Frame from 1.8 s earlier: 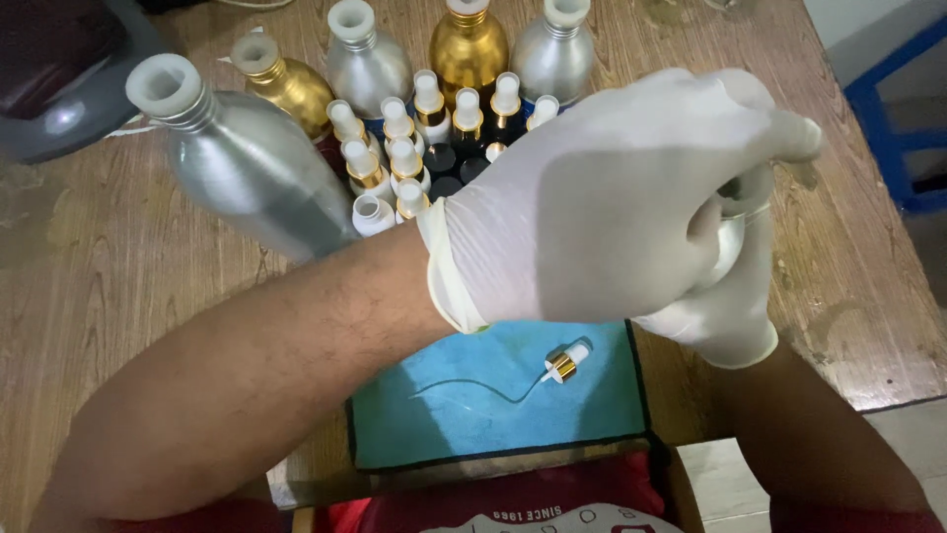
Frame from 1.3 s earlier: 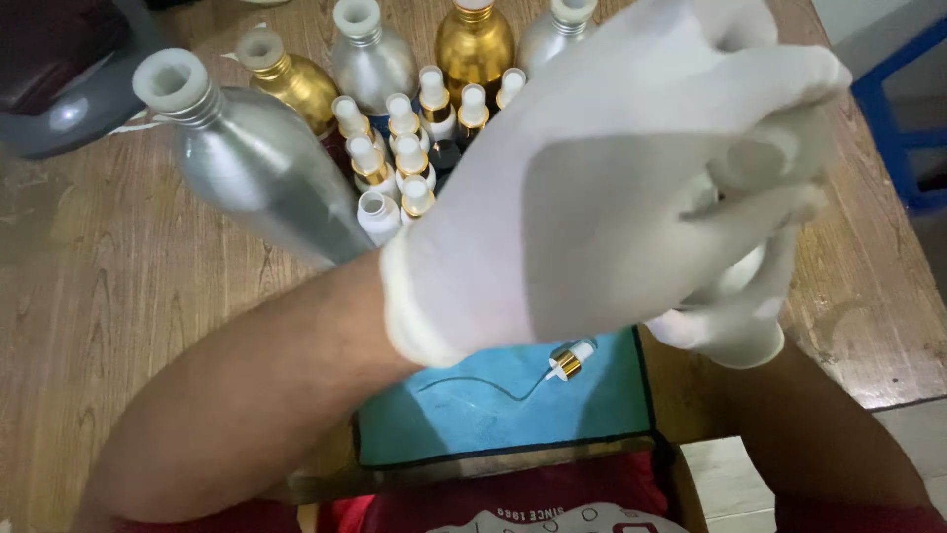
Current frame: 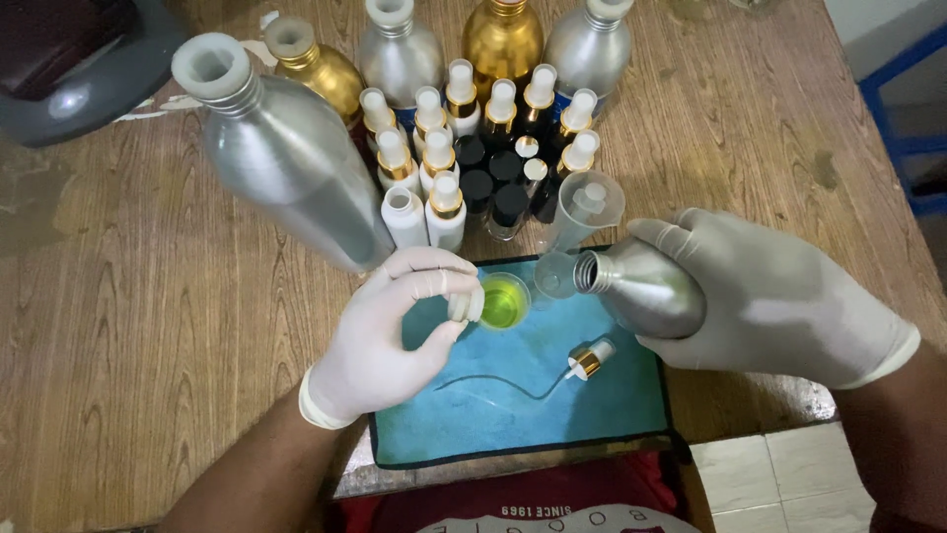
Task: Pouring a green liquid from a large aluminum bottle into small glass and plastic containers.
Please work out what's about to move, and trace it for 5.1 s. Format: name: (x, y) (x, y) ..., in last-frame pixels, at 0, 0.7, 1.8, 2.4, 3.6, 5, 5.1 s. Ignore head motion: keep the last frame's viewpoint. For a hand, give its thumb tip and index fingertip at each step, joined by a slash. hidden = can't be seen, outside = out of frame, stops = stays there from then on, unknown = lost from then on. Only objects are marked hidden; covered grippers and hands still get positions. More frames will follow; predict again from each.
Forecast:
large aluminum bottle: (651, 289) (647, 286) (644, 286) (708, 275) (767, 303) (769, 273) (767, 253)
white plastic bottle stopper: (466, 302) (467, 303) (466, 303) (557, 247) hidden hidden (820, 212)
left hand: (458, 326)/(468, 286) (459, 328)/(469, 289) (459, 327)/(469, 289) (543, 275)/(573, 206) (824, 247)/(814, 207) (767, 261)/(904, 172) (799, 240)/(925, 111)
right hand: (638, 337)/(630, 230) (628, 335)/(609, 260) (627, 336)/(626, 276) (673, 342)/(704, 193) (682, 335)/(701, 201) (665, 317)/(697, 221) (671, 314)/(703, 209)

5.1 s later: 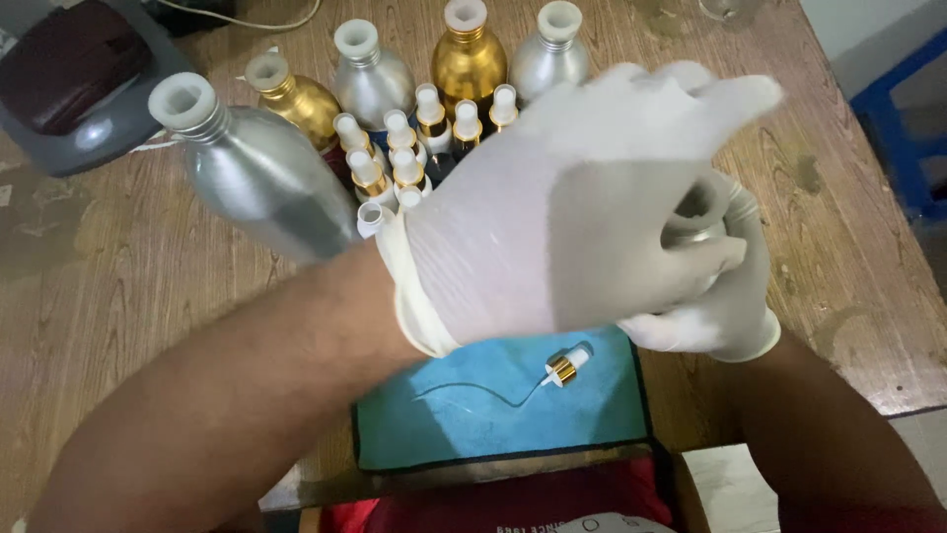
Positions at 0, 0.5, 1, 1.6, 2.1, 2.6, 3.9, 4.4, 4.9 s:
large aluminum bottle: (692, 244) (670, 274) (664, 254) (657, 139) (634, 134) stops
white plastic bottle stopper: (695, 200) (693, 203) (707, 215) (726, 43) (687, 47) stops
small clear plastic measuring cup: (514, 282) (514, 282) (514, 282) (514, 282) (514, 282) (514, 282) (518, 292) (511, 298) (500, 302)
left hand: (695, 228)/(776, 106) (713, 239)/(790, 151) (582, 287)/(594, 175) (457, 332)/(458, 287) (463, 340)/(461, 287) (473, 356)/(467, 275) (472, 354)/(474, 274) stops
right hand: (619, 308)/(641, 208) (623, 317)/(659, 165) (623, 322)/(662, 196) (620, 171)/(697, 82) (594, 168)/(693, 75) (726, 178)/(746, 129) (526, 320)/(520, 281) (524, 320)/(511, 285) (524, 321)/(502, 286)

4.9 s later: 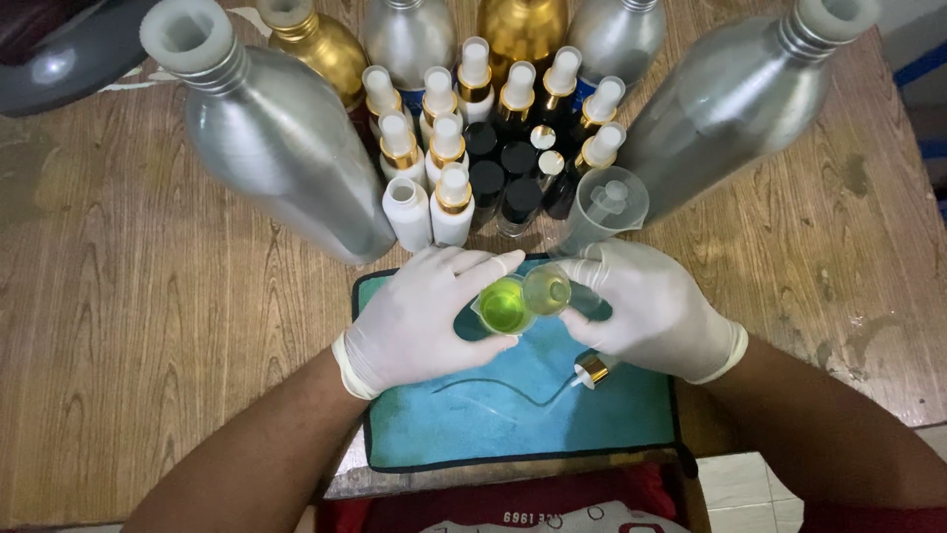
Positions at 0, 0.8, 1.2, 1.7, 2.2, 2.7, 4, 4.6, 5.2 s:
large aluminum bottle: (284, 148) (284, 148) (284, 148) (284, 148) (284, 148) (284, 148) (226, 249) (396, 310) (398, 289)
white plastic bottle stopper: (186, 33) (186, 33) (186, 33) (186, 33) (186, 33) (186, 33) (60, 178) (370, 280) (373, 244)
small clear plastic measuring cup: (546, 290) (534, 293) (528, 294) (559, 291) (580, 279) (579, 289) stops
left hand: (511, 341)/(519, 255) (511, 340)/(519, 254) (510, 342)/(516, 252) (513, 342)/(521, 248) (512, 337)/(515, 245) (501, 349)/(502, 258) (296, 281)/(146, 144) (400, 389)/(361, 219) (318, 327)/(285, 173)
right hand: (564, 311)/(544, 272) (568, 311)/(544, 271) (577, 316)/(544, 276) (571, 306)/(566, 261) (565, 305)/(558, 269) (594, 347)/(585, 293) (627, 365)/(597, 260) (426, 395)/(404, 188) (420, 359)/(385, 187)

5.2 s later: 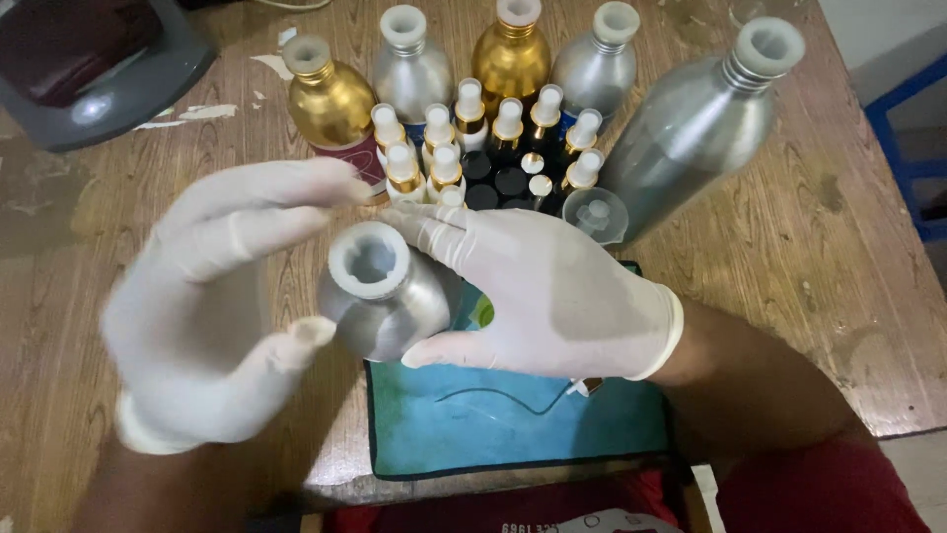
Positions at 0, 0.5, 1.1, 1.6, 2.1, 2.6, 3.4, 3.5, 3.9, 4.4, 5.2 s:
large aluminum bottle: (392, 299) (398, 315) (400, 313) (399, 316) (401, 321) (405, 319) (391, 290) (391, 290) (391, 290) (391, 290) (402, 305)
white plastic bottle stopper: (368, 259) (374, 279) (374, 271) (370, 272) (367, 275) (369, 272) (382, 325) (419, 346) (576, 336) (610, 310) (621, 315)
left hand: (323, 329)/(297, 202) (326, 310)/(400, 235) (346, 314)/(378, 213) (333, 321)/(388, 218) (345, 334)/(406, 225) (344, 341)/(407, 226) (396, 349)/(413, 301) (422, 363)/(436, 328) (519, 392)/(541, 327) (437, 392)/(325, 218) (459, 366)/(389, 248)
right hand: (415, 365)/(382, 213) (420, 381)/(371, 216) (417, 377)/(376, 229) (422, 376)/(389, 235) (420, 377)/(380, 239) (420, 376)/(379, 234) (462, 375)/(426, 193) (505, 380)/(465, 209) (567, 389)/(554, 299) (598, 326)/(605, 308) (559, 320)/(560, 286)

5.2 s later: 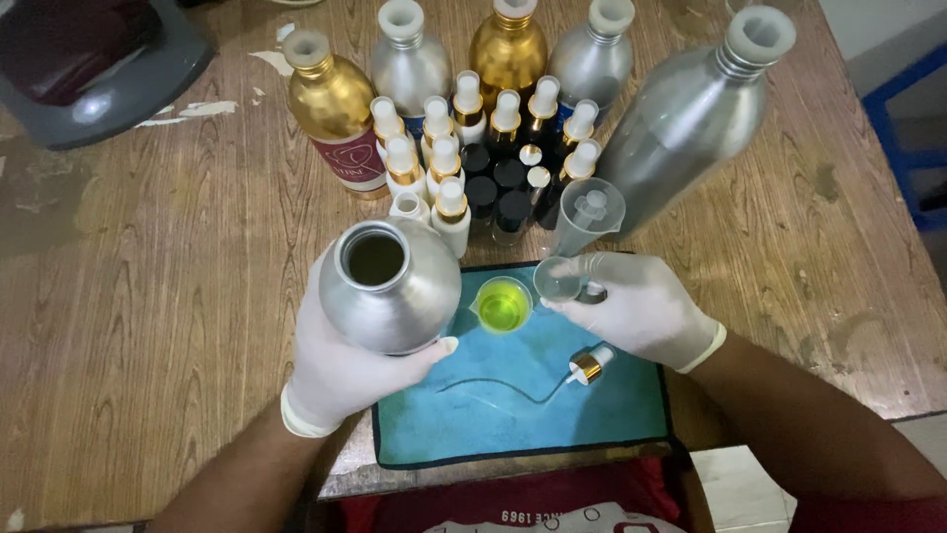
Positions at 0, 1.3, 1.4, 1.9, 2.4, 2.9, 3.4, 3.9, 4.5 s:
large aluminum bottle: (391, 292) (432, 292) (433, 291) (433, 288) (427, 288) stops
small clear plastic measuring cup: (558, 280) (577, 287) stops
left hand: (448, 352)/(377, 236) (431, 355)/(433, 222) (431, 353)/(433, 222) (430, 337)/(445, 225) (430, 336)/(445, 226) (430, 330)/(449, 222) (430, 327)/(451, 221) stops

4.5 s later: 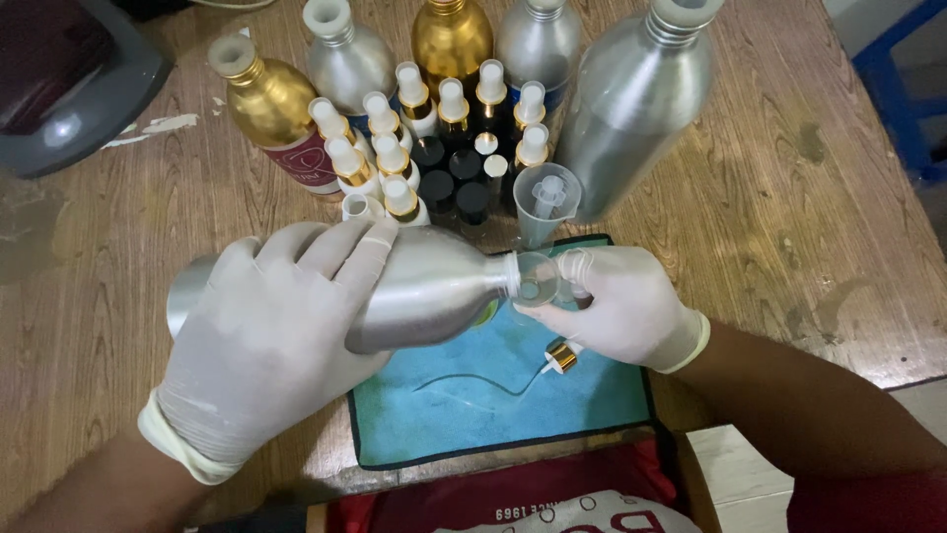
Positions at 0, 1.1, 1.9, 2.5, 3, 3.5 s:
large aluminum bottle: (364, 292) (366, 292) (367, 293) (370, 305) (367, 328) (341, 313)
small clear plastic measuring cup: (534, 278) (535, 279) (535, 281) (513, 278) (495, 292) (522, 279)
left hand: (376, 329)/(384, 218) (376, 327)/(388, 221) (376, 331)/(387, 222) (400, 361)/(344, 236) (414, 387)/(343, 262) (399, 384)/(319, 250)

